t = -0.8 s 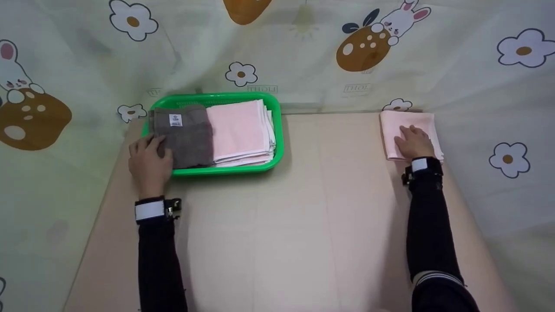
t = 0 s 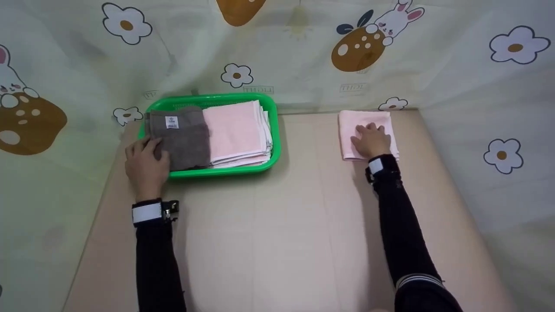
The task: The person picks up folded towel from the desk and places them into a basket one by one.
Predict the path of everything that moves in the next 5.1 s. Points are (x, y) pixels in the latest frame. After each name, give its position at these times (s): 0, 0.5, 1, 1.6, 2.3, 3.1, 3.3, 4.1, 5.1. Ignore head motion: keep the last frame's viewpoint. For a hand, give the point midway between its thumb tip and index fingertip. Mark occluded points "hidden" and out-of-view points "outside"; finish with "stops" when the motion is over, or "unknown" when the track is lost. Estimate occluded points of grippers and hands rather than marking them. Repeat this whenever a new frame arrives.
folded pink towel: (368, 134) (311, 138) (311, 145) (314, 180) (316, 182) (310, 185) (310, 184) (318, 170) (250, 137)
left hand: (157, 146) (158, 146) (157, 145) (157, 145) (213, 143) (284, 200) (284, 199) (286, 188) (218, 154)
right hand: (352, 134) (297, 138) (296, 147) (300, 179) (316, 164) (323, 180) (322, 179) (337, 166) (266, 134)

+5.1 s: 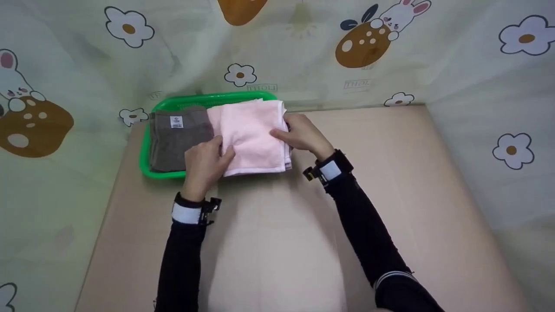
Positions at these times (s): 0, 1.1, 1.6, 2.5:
folded pink towel: (254, 137) (185, 129) (183, 133) (186, 138)
left hand: (223, 154) (150, 137) (157, 143) (163, 144)
right hand: (270, 133) (206, 115) (202, 131) (200, 138)

